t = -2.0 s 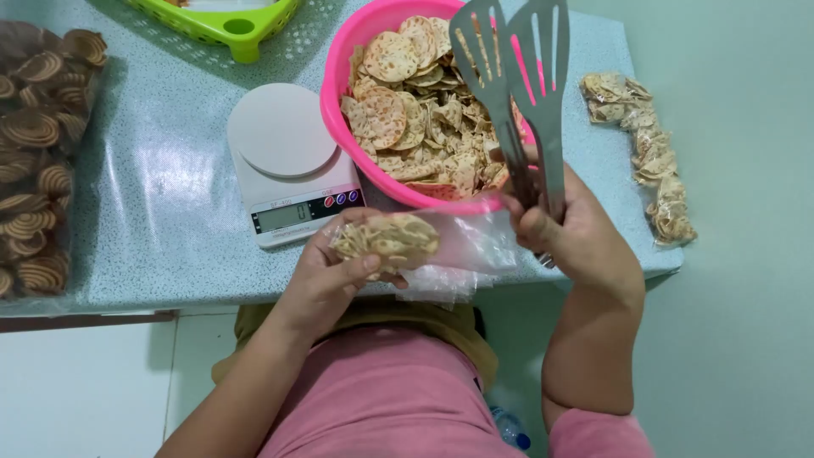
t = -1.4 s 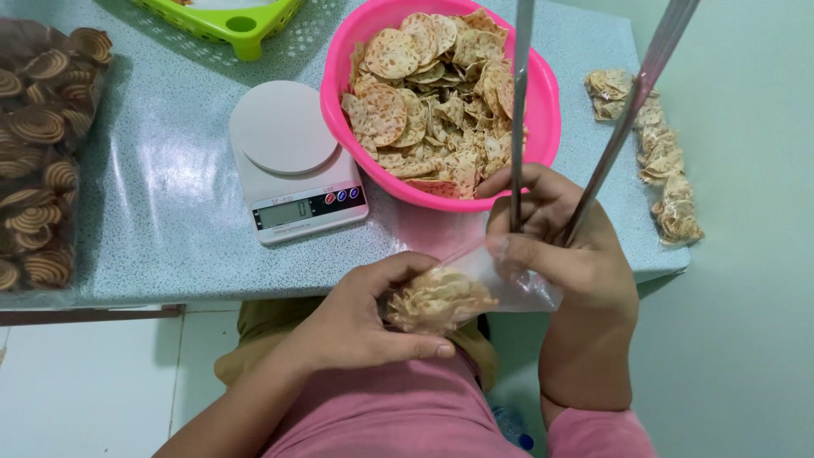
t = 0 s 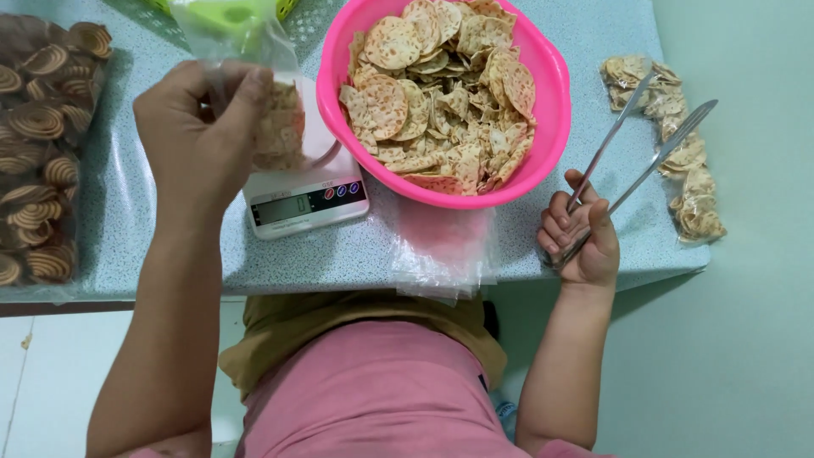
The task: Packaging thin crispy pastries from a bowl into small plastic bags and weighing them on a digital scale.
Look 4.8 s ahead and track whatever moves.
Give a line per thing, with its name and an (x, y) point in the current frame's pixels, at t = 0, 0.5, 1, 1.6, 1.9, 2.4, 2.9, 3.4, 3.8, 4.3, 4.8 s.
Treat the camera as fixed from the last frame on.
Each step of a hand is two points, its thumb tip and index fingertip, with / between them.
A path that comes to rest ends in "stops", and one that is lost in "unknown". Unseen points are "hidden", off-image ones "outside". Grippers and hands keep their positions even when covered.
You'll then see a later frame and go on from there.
metal slotted tongs: (628, 172) (622, 166) (616, 163) (614, 176) (614, 183) (614, 185) (659, 199) (673, 261) (698, 266) (692, 76) (666, 20)
small clear bag of pastries: (265, 102) (281, 92) (279, 101) (279, 101) (279, 101) (278, 94) (409, 301) (433, 324) (441, 313) (393, 285) (435, 307)
left hand: (264, 72)/(262, 79) (258, 37)/(238, 45) (522, 339)/(506, 322) (247, 99)/(199, 120) (176, 1)/(150, 39) (243, 34)/(231, 61) (426, 258)/(429, 256) (451, 361)/(459, 296) (439, 353)/(450, 299) (383, 331)/(398, 285) (416, 309)/(439, 282)
right hand: (602, 202)/(566, 176) (592, 202)/(560, 176) (579, 201)/(555, 174) (568, 203)/(554, 173) (562, 211)/(551, 181) (562, 212)/(553, 183) (553, 253)/(560, 214) (511, 282)/(552, 260) (521, 300)/(575, 263) (680, 108)/(614, 83) (651, 72)/(623, 41)

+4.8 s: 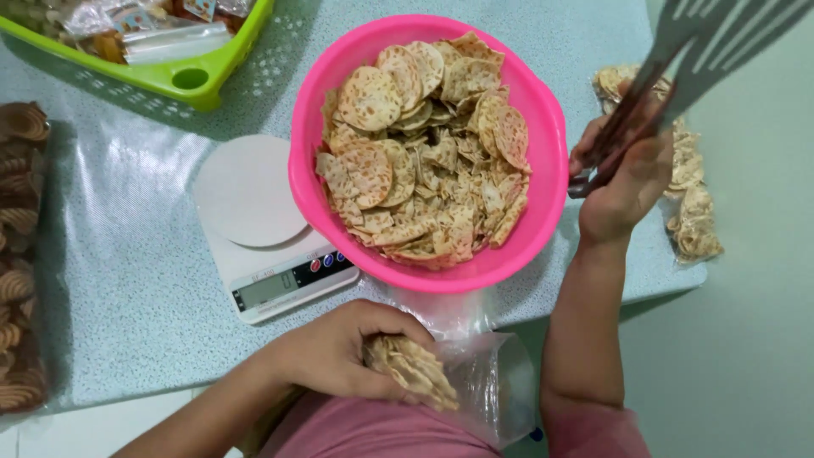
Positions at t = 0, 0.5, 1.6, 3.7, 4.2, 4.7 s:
metal slotted tongs: (668, 79) (525, 104) (542, 124) (513, 143) (530, 147) (517, 155)
small clear bag of pastries: (430, 377) (414, 368) (347, 337) hidden (381, 324) (386, 305)
left hand: (411, 399)/(433, 360) (406, 375)/(418, 356) (373, 364)/(363, 334) unknown
right hand: (651, 142)/(619, 90) (569, 142)/(546, 94) (583, 138)/(557, 114) (535, 171)/(555, 138) (547, 172)/(556, 120) (544, 176)/(549, 137)

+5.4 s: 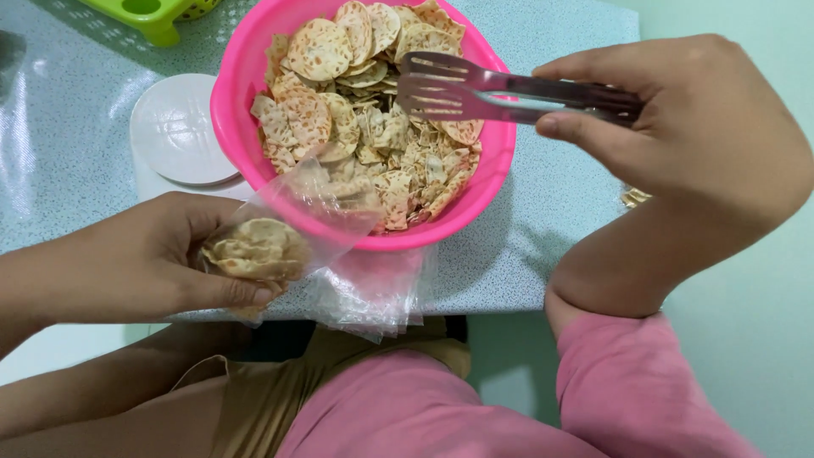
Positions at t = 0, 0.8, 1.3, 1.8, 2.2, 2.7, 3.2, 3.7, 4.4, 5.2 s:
metal slotted tongs: (511, 97) (493, 98) (454, 159) (429, 131) (266, 106) (370, 108) (505, 59) (525, 28) outside outside
small clear bag of pastries: (277, 239) (274, 241) (272, 242) (279, 235) (296, 259) (298, 264) (187, 151) (177, 148) (61, 155) (184, 87)
left hand: (267, 309)/(302, 268) (263, 307)/(289, 281) (270, 303)/(274, 284) (276, 304)/(291, 282) (297, 319)/(305, 301) (300, 291)/(358, 243) (146, 89)/(178, 49) (189, 97)/(203, 96) (81, 122)/(119, 138) outside/(233, 1)
right hand: (545, 126)/(534, 81) (534, 124)/(509, 85) (525, 179)/(486, 123) (521, 159)/(456, 91) (349, 228)/(324, 187) (338, 218)/(306, 177) (445, 81)/(411, 31) (469, 43)/(438, 3) outside (374, 54)/outside

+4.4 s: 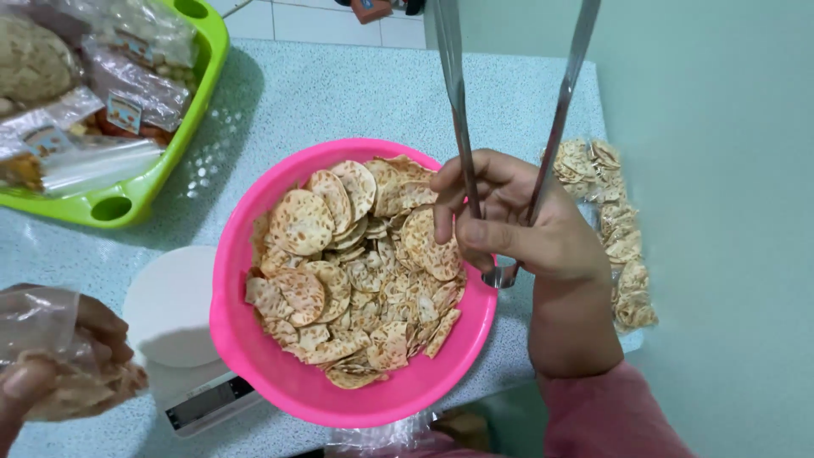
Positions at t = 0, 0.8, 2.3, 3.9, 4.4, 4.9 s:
metal slotted tongs: (511, 121) (485, 348) (393, 406) hidden hidden (514, 280)
small clear bag of pastries: (64, 369) (191, 381) (266, 417) (174, 289) stops
left hand: (82, 359)/(116, 338) (240, 344)/(230, 343) (296, 427)/(308, 413) (97, 250)/(84, 261) (33, 256)/(70, 249) (104, 249)/(108, 262)
right hand: (461, 231)/(434, 191) (377, 422)/(378, 340) outside/(309, 411) unknown

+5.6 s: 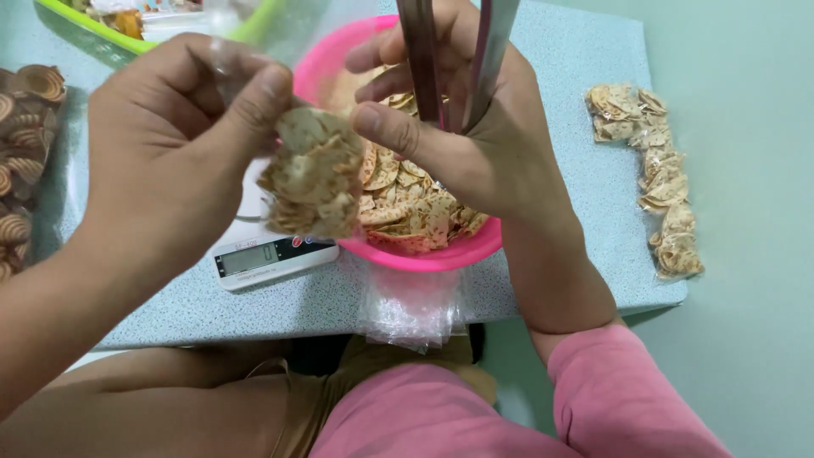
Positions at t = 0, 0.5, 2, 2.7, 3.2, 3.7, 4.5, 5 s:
metal slotted tongs: (455, 45) (506, 40) (449, 46) (474, 38) (453, 38) (461, 39) (664, 74) (700, 143)
small clear bag of pastries: (312, 165) (358, 145) (329, 185) (346, 114) (335, 105) (317, 81) (562, 43) (643, 169)
left hand: (280, 75)/(265, 86) (316, 98)/(313, 113) (303, 84)/(291, 124) (347, 171)/(328, 74) (334, 155)/(314, 53) (315, 125)/(273, 54) (174, 84)/(182, 93) unknown
right hand: (356, 118)/(385, 58) (408, 45)/(439, 31) (369, 208)/(379, 90) (354, 159)/(402, 56) (350, 163)/(394, 52) (344, 162)/(396, 37) outside/(672, 41) (653, 160)/(689, 138)

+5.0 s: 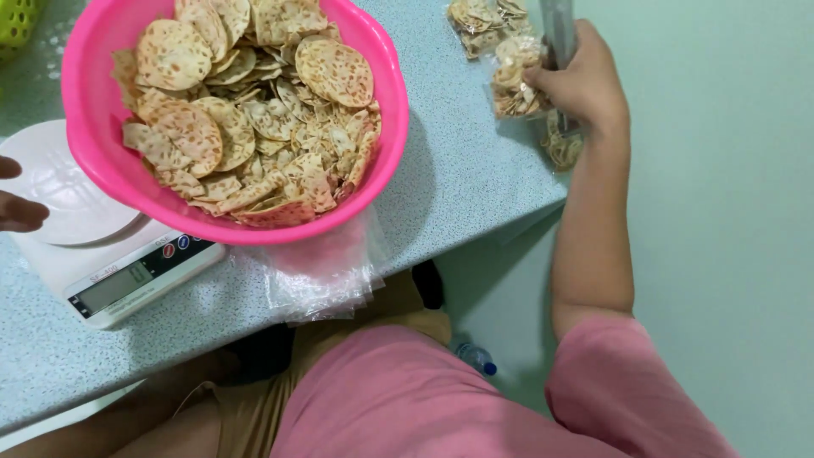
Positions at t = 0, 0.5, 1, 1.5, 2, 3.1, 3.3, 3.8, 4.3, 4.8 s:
metal slotted tongs: (560, 38) (532, 7) outside (238, 51) (269, 61) (272, 58) stops
small clear bag of pastries: (519, 79) (495, 78) hidden hidden hidden hidden hidden hidden hidden hidden
right hand: (524, 67)/(550, 35) (509, 36)/(536, 20) outside (294, 97)/(245, 17) (326, 90)/(327, 51) (327, 97)/(272, 15) (331, 93)/(279, 18) (333, 101)/(288, 32) (334, 100)/(286, 26) (329, 101)/(290, 20)

